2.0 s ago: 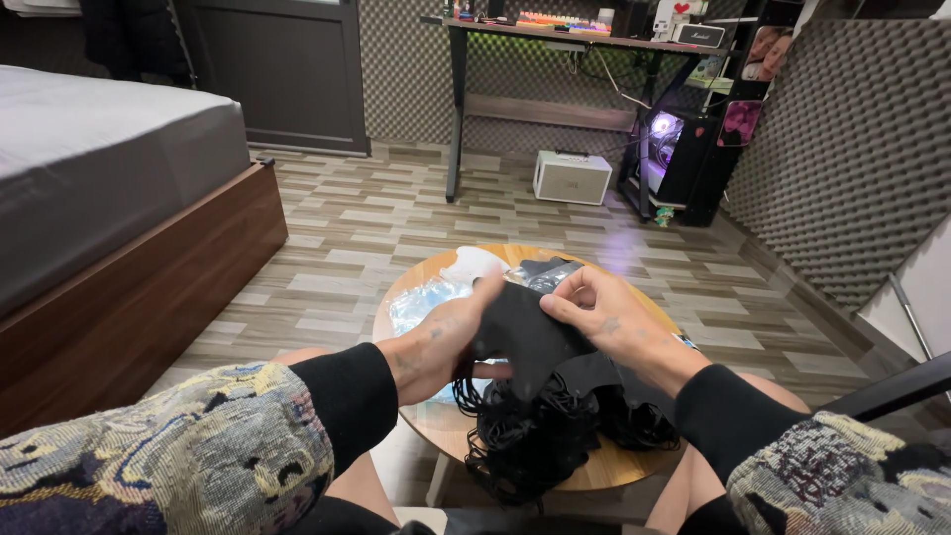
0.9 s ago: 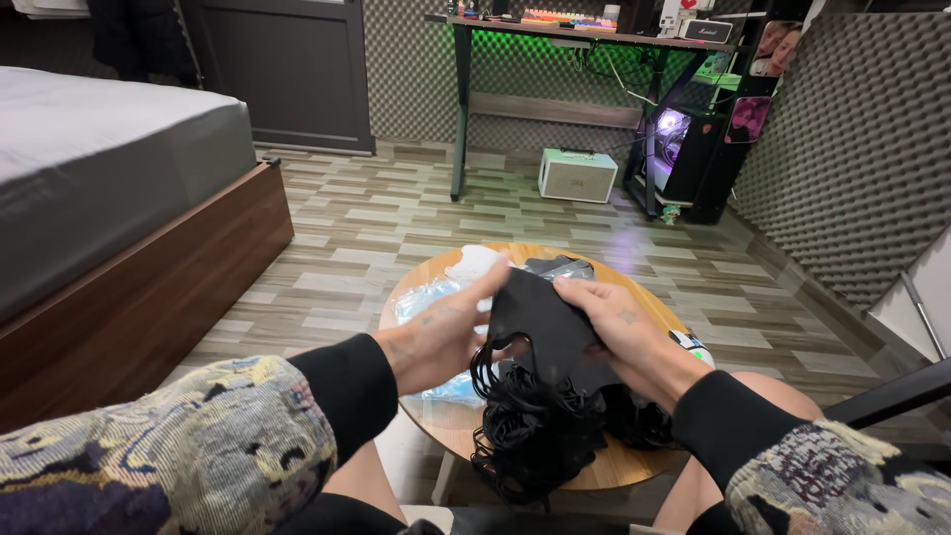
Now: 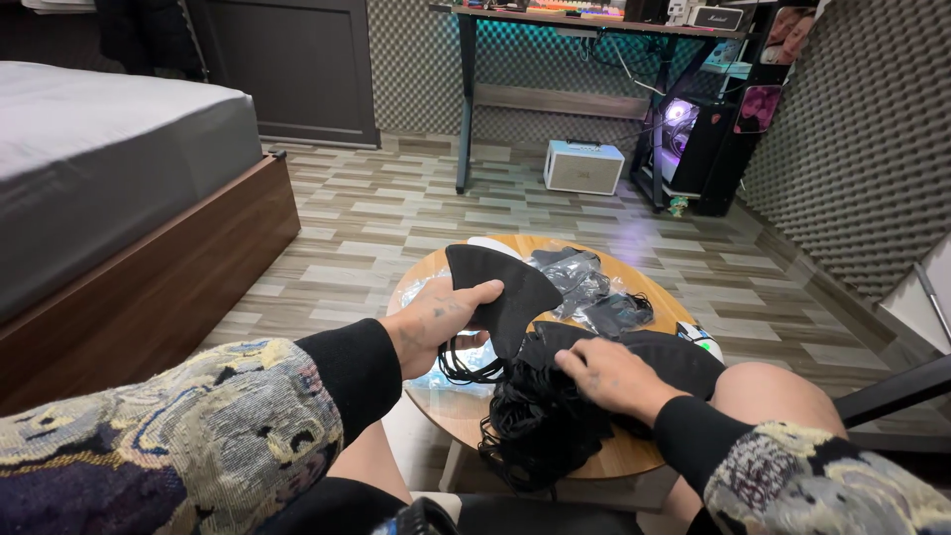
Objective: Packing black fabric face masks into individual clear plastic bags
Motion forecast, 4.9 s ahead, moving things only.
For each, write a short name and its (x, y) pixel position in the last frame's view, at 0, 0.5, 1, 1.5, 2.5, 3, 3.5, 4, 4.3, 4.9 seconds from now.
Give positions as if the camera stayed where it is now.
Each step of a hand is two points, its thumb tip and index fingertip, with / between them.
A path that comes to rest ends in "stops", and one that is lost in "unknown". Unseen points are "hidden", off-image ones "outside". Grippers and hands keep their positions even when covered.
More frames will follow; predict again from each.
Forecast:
stack of black fabric face masks: (505, 290) (506, 292) (505, 294) (482, 279) (532, 303) (541, 302) (539, 297) (510, 283) stops
black fabric face mask: (556, 345) (564, 348) (602, 319) (559, 337) hidden hidden hidden hidden hidden hidden
left hand: (505, 282)/(499, 299) (506, 288)/(502, 305) (507, 288)/(500, 305) (516, 290)/(508, 311) (532, 265)/(528, 303) (506, 241)/(510, 240) (532, 244)/(539, 274) (510, 271)/(506, 286) stops
right hand: (558, 349)/(566, 361) (582, 366)/(598, 333) (623, 283)/(623, 277) (567, 295)/(561, 293) (540, 266)/(544, 279) (557, 270)/(558, 298) (551, 262)/(547, 275) (568, 331)/(577, 332) (563, 354)/(569, 356) (584, 366)/(605, 337)

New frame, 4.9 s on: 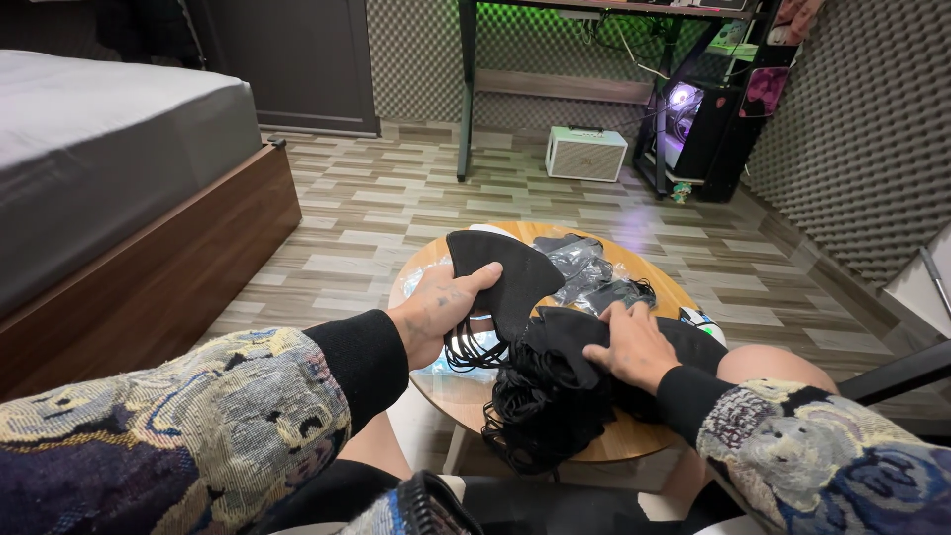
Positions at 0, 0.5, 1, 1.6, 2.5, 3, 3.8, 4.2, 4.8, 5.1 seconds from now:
stack of black fabric face masks: (508, 273) (507, 272) (488, 268) (535, 293) (548, 297) (547, 293) (518, 277) stops
black fabric face mask: (569, 336) (639, 286) (549, 312) hidden hidden hidden hidden hidden hidden hidden
left hand: (506, 260)/(503, 276) (507, 261)/(501, 279) (514, 282)/(508, 300) (515, 243)/(533, 292) (509, 235)/(519, 240) (549, 266)/(551, 293) (509, 269)/(506, 285) stops
right hand: (585, 351)/(607, 322) (662, 265)/(663, 260) (559, 282)/(559, 281) (547, 269)/(557, 277) (560, 268)/(557, 298) (558, 256)/(552, 271) (578, 350)/(580, 338) (588, 326)/(595, 324) (584, 349)/(595, 333) (584, 357)/(606, 323)

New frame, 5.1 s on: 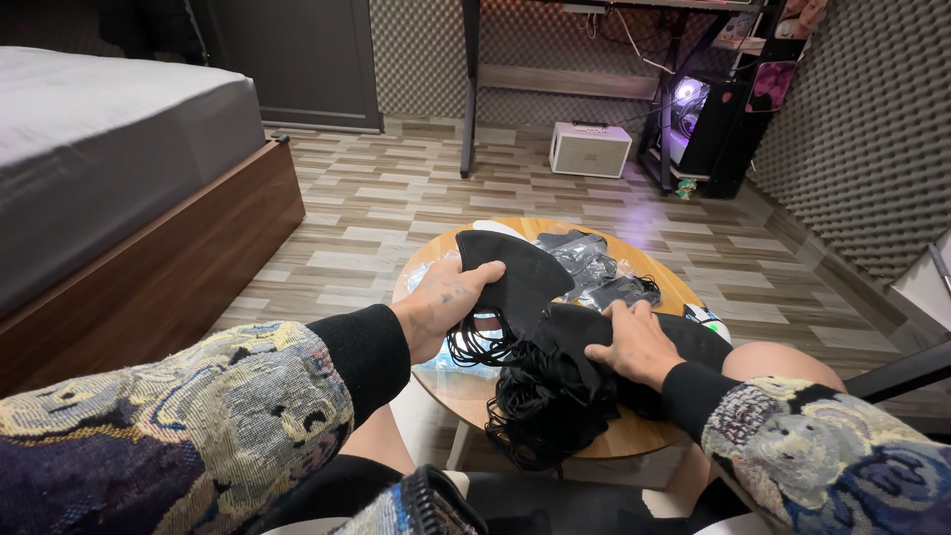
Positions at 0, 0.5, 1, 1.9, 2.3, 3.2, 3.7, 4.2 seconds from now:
stack of black fabric face masks: (517, 272) (514, 273) (493, 267) (542, 291) (546, 288) (534, 273) (522, 272) (522, 274)
black fabric face mask: (576, 333) (645, 319) (550, 306) hidden hidden hidden hidden hidden
left hand: (508, 264)/(505, 276) (502, 269)/(508, 281) (525, 280)/(521, 304) (536, 263)/(540, 288) (508, 222)/(514, 227) (530, 265)/(523, 283) (519, 268)/(513, 286) (516, 270)/(512, 285)
right hand: (587, 352)/(609, 318) (653, 291)/(652, 300) (560, 281)/(563, 272) (555, 253)/(556, 270) (562, 260)/(563, 285) (583, 255)/(577, 281) (571, 339)/(582, 347) (597, 351)/(604, 327)

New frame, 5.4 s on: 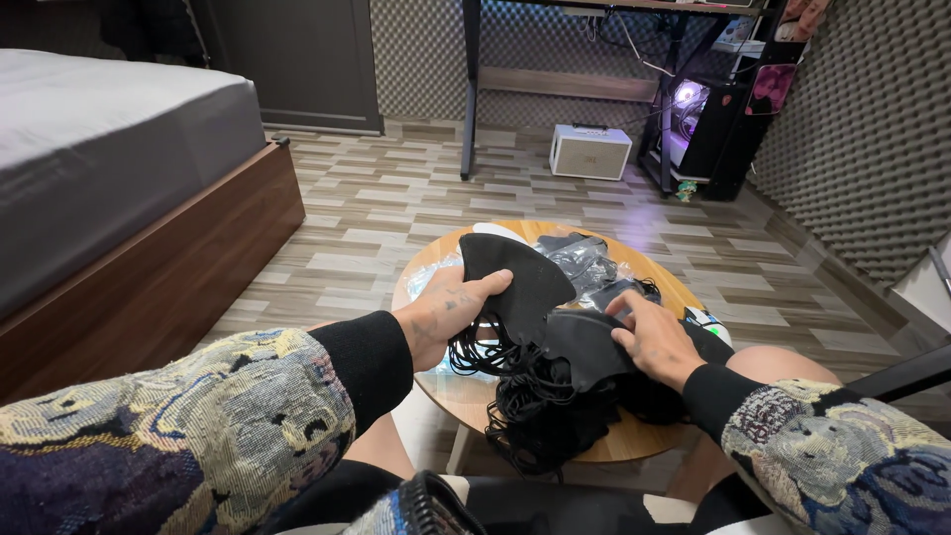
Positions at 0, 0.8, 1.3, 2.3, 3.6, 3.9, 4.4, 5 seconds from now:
stack of black fabric face masks: (519, 276) (520, 276) (519, 275) (492, 263) (548, 270) (544, 270) (549, 284) (522, 267)
black fabric face mask: (588, 342) (581, 342) (577, 340) (545, 300) hidden hidden hidden hidden
left hand: (516, 272)/(510, 290) (513, 269)/(503, 285) (514, 269)/(504, 285) (514, 277)/(514, 291) (512, 204)/(520, 209) (509, 204)/(518, 214) (563, 270)/(556, 288) (516, 267)/(505, 280)
right hand: (617, 334)/(612, 312) (611, 348)/(604, 334) (589, 353)/(603, 344) (546, 266)/(547, 259) (567, 241)/(564, 271) (563, 239)/(564, 278) (572, 240)/(562, 264) (571, 327)/(586, 331)

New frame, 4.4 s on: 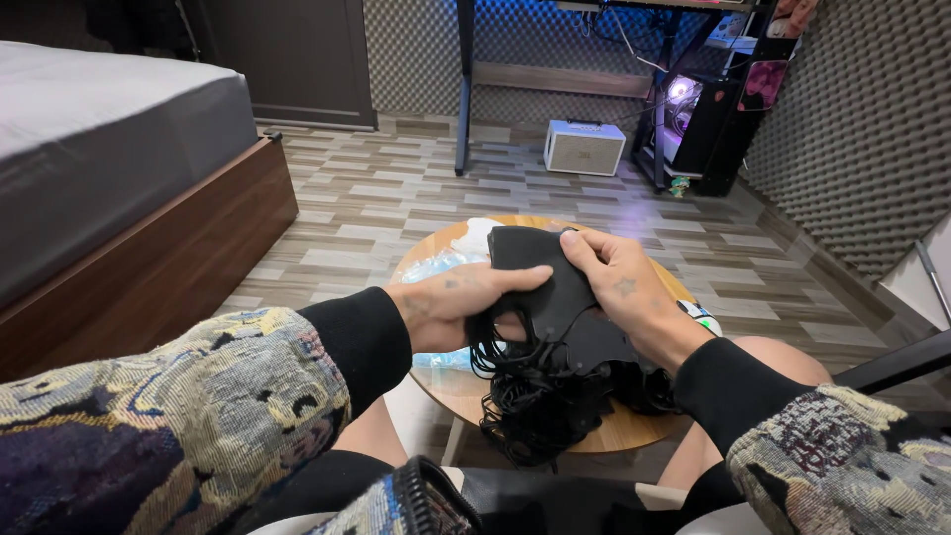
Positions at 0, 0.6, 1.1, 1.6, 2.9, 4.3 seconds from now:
stack of black fabric face masks: (541, 279) (514, 263) (511, 263) (509, 265) (480, 248) (539, 288)
black fabric face mask: hidden (561, 331) (561, 331) (567, 336) (557, 294) hidden
left hand: (555, 265)/(548, 284) (508, 263)/(497, 276) (505, 264)/(496, 278) (503, 265)/(498, 279) (512, 262)/(502, 275) (520, 229)/(514, 259)
right hand: (564, 235)/(554, 259) (564, 323)/(579, 327) (595, 333)/(600, 325) (587, 340)/(601, 324) (571, 258)/(574, 261) (557, 248)/(555, 269)

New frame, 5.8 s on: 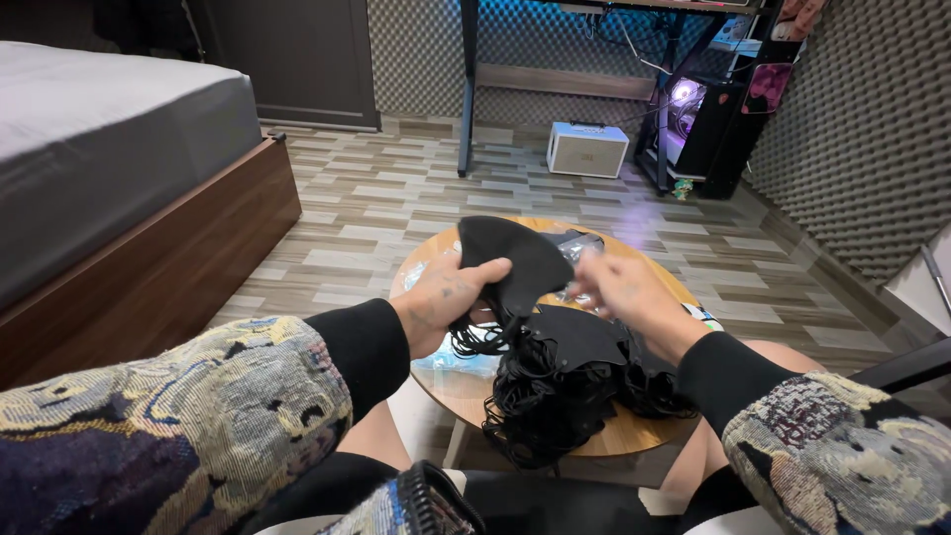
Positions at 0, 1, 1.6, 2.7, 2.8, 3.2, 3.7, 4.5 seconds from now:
stack of black fabric face masks: (516, 262) (508, 258) (505, 261) (525, 277) (528, 277) (541, 274) stops
black fabric face mask: (576, 336) (576, 336) (573, 338) (548, 283) (547, 283) hidden hidden hidden
left hand: (513, 263)/(501, 272) (504, 259)/(496, 270) (502, 261)/(495, 268) (545, 286)/(540, 298) (544, 269)/(545, 292) (550, 253)/(546, 278) (515, 203)/(526, 208) (538, 270)/(525, 272)
right hand: (580, 255)/(571, 278) (574, 357)/(585, 344) (580, 337)/(594, 321) (549, 255)/(563, 254) (549, 253)/(563, 251) (553, 231)/(550, 244) (565, 241)/(558, 271) (565, 281)/(566, 290)

